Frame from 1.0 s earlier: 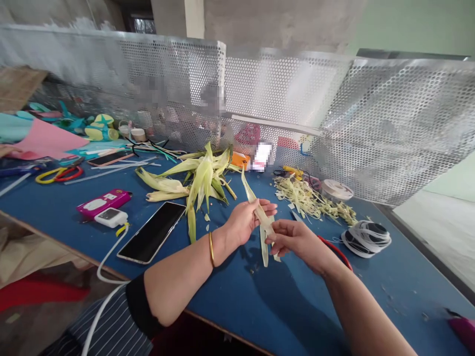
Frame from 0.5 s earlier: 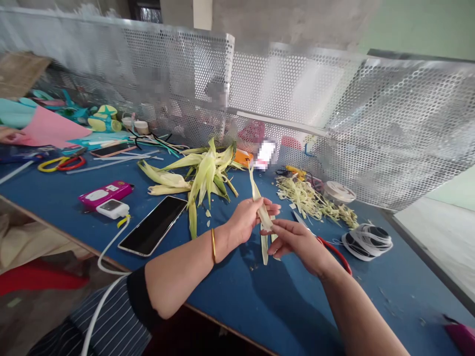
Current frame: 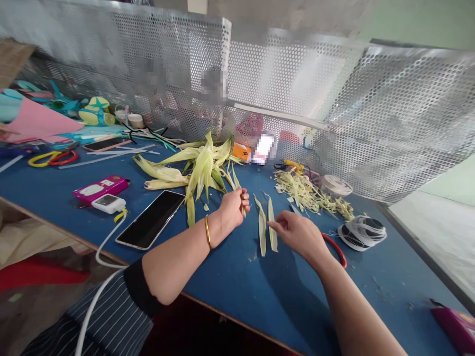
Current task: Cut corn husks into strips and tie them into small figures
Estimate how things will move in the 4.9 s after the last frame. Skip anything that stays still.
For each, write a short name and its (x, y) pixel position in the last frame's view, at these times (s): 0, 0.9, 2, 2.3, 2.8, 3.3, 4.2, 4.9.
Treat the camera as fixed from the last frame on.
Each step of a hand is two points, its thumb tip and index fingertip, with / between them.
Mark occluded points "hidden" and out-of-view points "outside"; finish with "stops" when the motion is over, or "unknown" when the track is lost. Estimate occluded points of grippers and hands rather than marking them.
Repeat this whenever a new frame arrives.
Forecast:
bundle of corn husk strips: (239, 195) (262, 212) (248, 198) (251, 202) (263, 204) (255, 197) (275, 209) (257, 228)
left hand: (244, 189)/(247, 193) (268, 203)/(278, 209) (255, 193)/(259, 198) (258, 199)/(264, 203) (268, 203)/(275, 208) (263, 193)/(264, 199) (285, 207)/(280, 223) (291, 207)/(285, 221)
right hand: (267, 222)/(276, 230) (261, 215)/(264, 224) (269, 230)/(268, 235) (270, 211)/(272, 219) (268, 214)/(270, 220) (257, 226)/(270, 225) (305, 195)/(304, 198) (287, 207)/(287, 212)

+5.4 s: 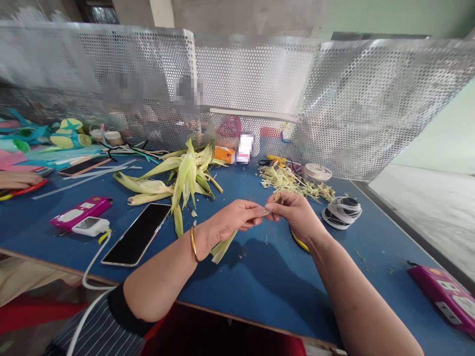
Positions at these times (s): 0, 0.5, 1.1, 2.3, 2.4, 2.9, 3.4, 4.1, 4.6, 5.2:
bundle of corn husk strips: (237, 227) (239, 228) (240, 229) (241, 239) (241, 239) (240, 236) (241, 238) (241, 239) (243, 242) (241, 249)
short piece of thin white wire: hidden hidden hidden hidden hidden hidden hidden hidden (333, 227) (269, 230)
left hand: (273, 207)/(271, 222) (270, 210)/(268, 221) (265, 206)/(266, 217) (262, 209)/(262, 214) (262, 209)/(262, 214) (260, 207)/(262, 212) (259, 208)/(261, 213) (262, 210)/(262, 214) (264, 215)/(266, 218) (269, 223)/(268, 227)
right hand: (264, 205)/(270, 209) (266, 207)/(265, 207) (263, 200)/(267, 209) (317, 224)/(312, 226) (324, 219)/(318, 217) (324, 220)/(318, 220) (318, 220)/(314, 223) (345, 228)/(345, 232) (337, 238)/(331, 240) (253, 254)/(253, 261)

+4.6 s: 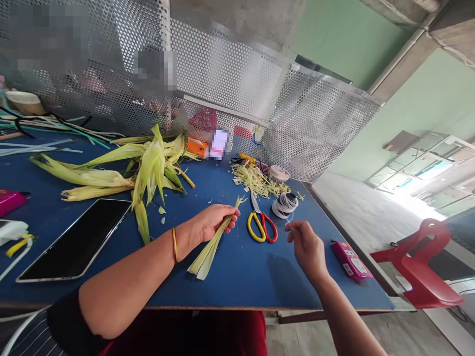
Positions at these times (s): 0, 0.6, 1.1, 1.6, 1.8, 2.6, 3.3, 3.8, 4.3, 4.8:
bundle of corn husk strips: (216, 238) (214, 245) (205, 227) (200, 219) (199, 219) (200, 221) (200, 220) (203, 224) (211, 229) (212, 231)
scissors with red and yellow handles: (259, 218) (259, 218) (259, 218) (263, 223) (273, 236) (256, 228) (261, 241) stops
spool of white wire: (286, 205) (286, 205) (286, 205) (286, 205) (286, 205) (286, 205) (285, 205) (296, 205) stops
short piece of thin white wire: (290, 220) (241, 225) (219, 225) (213, 220) (213, 221) (213, 223) (213, 220) (214, 224) (225, 219) (240, 203)
left hand: (237, 211)/(238, 214) (240, 219)/(240, 223) (229, 201)/(229, 207) (220, 196)/(221, 200) (220, 196)/(222, 199) (221, 198)/(222, 201) (223, 198)/(223, 201) (227, 197)/(225, 203) (233, 201)/(232, 207) (235, 202)/(236, 208)
right hand: (292, 228)/(288, 230) (226, 248)/(226, 255) (242, 238)/(238, 233) (265, 236)/(264, 220) (264, 240)/(264, 235) (252, 218)/(246, 225) (271, 205)/(286, 205) (288, 197)/(301, 196) (233, 207)/(231, 214) (257, 194)/(256, 200)

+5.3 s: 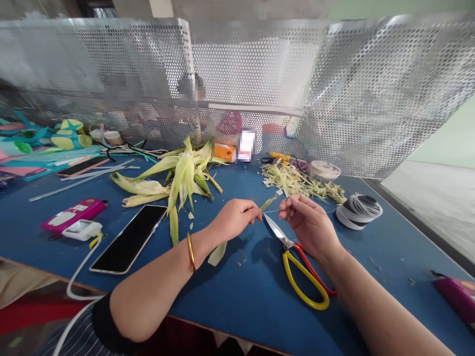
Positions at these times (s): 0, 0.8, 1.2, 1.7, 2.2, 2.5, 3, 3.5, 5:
bundle of corn husk strips: (237, 226) (242, 220) (235, 222) (245, 221) (238, 217) (237, 219) (253, 226) (239, 221) (241, 235)
short piece of thin white wire: (272, 211) (267, 211) (260, 218) (269, 214) (260, 214) (259, 215) (275, 225) (263, 214) (260, 213)
left hand: (259, 211)/(260, 223) (263, 208)/(266, 220) (259, 216)/(257, 225) (267, 210)/(269, 220) (258, 208)/(259, 219) (257, 212)/(257, 221) (274, 225)/(275, 237) (259, 213)/(260, 221) (259, 204)/(262, 213)
right hand: (289, 200)/(289, 207) (279, 204)/(282, 212) (266, 232)/(262, 241) (272, 210)/(275, 223) (267, 223)/(265, 235) (264, 230)/(261, 241) (278, 215)/(280, 219) (268, 214)/(268, 225) (267, 223)/(267, 236)

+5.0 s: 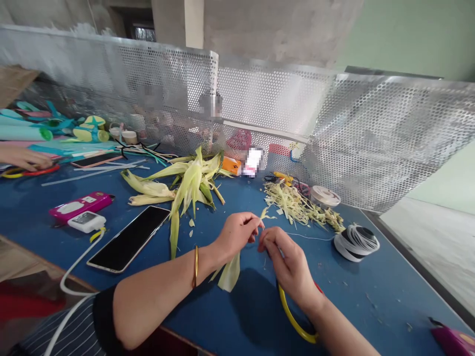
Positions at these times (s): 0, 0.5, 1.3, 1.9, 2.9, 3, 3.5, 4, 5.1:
bundle of corn husk strips: (240, 249) (246, 264) (248, 267) (251, 267) (253, 274) (252, 280) (245, 287) (241, 279) (238, 290)
short piece of thin white wire: (262, 229) (271, 230) (264, 231) (262, 231) (262, 236) (259, 234) (249, 236) (250, 240) (248, 241)
left hand: (262, 220)/(263, 230) (268, 225)/(272, 231) (266, 228)/(269, 231) (265, 226)/(268, 232) (257, 234)/(260, 240) (255, 238)/(256, 243) (243, 246)/(251, 242) (246, 245)/(250, 246) (249, 242)/(247, 244)
right hand: (269, 240)/(267, 253) (286, 227)/(281, 239) (263, 233)/(265, 246) (258, 237)/(264, 249) (265, 234)/(270, 244) (263, 233)/(268, 242) (250, 235)/(256, 239) (253, 238)/(254, 234) (254, 237)/(253, 247)

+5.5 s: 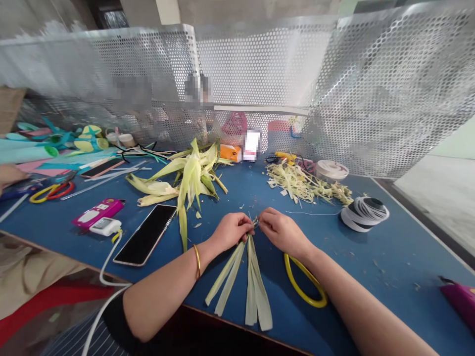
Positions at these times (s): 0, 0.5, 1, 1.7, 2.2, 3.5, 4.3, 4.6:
bundle of corn husk strips: (246, 271) (245, 270) (244, 273) (244, 276) (244, 271) (241, 264) stops
right hand: (262, 222)/(263, 233) (257, 219)/(257, 228) (256, 214)/(254, 221) (257, 225)/(258, 229) (258, 234)/(257, 239) (257, 222)/(252, 213) (259, 221)/(254, 214) (259, 222)/(257, 227)

